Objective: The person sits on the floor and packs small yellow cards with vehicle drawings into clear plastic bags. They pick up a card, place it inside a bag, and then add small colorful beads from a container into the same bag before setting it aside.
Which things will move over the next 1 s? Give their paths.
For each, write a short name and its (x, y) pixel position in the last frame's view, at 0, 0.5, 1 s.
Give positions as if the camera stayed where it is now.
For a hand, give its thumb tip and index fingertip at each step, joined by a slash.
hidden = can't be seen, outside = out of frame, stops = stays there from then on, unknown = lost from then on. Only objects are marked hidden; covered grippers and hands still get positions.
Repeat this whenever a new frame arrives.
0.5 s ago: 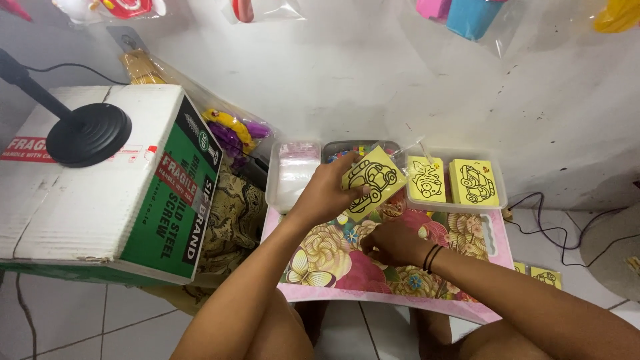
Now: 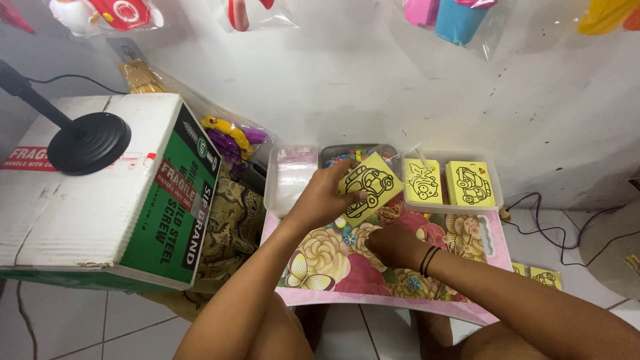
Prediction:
right hand: (382, 249)/(384, 252) (371, 251)/(371, 251) (374, 249)/(375, 251)

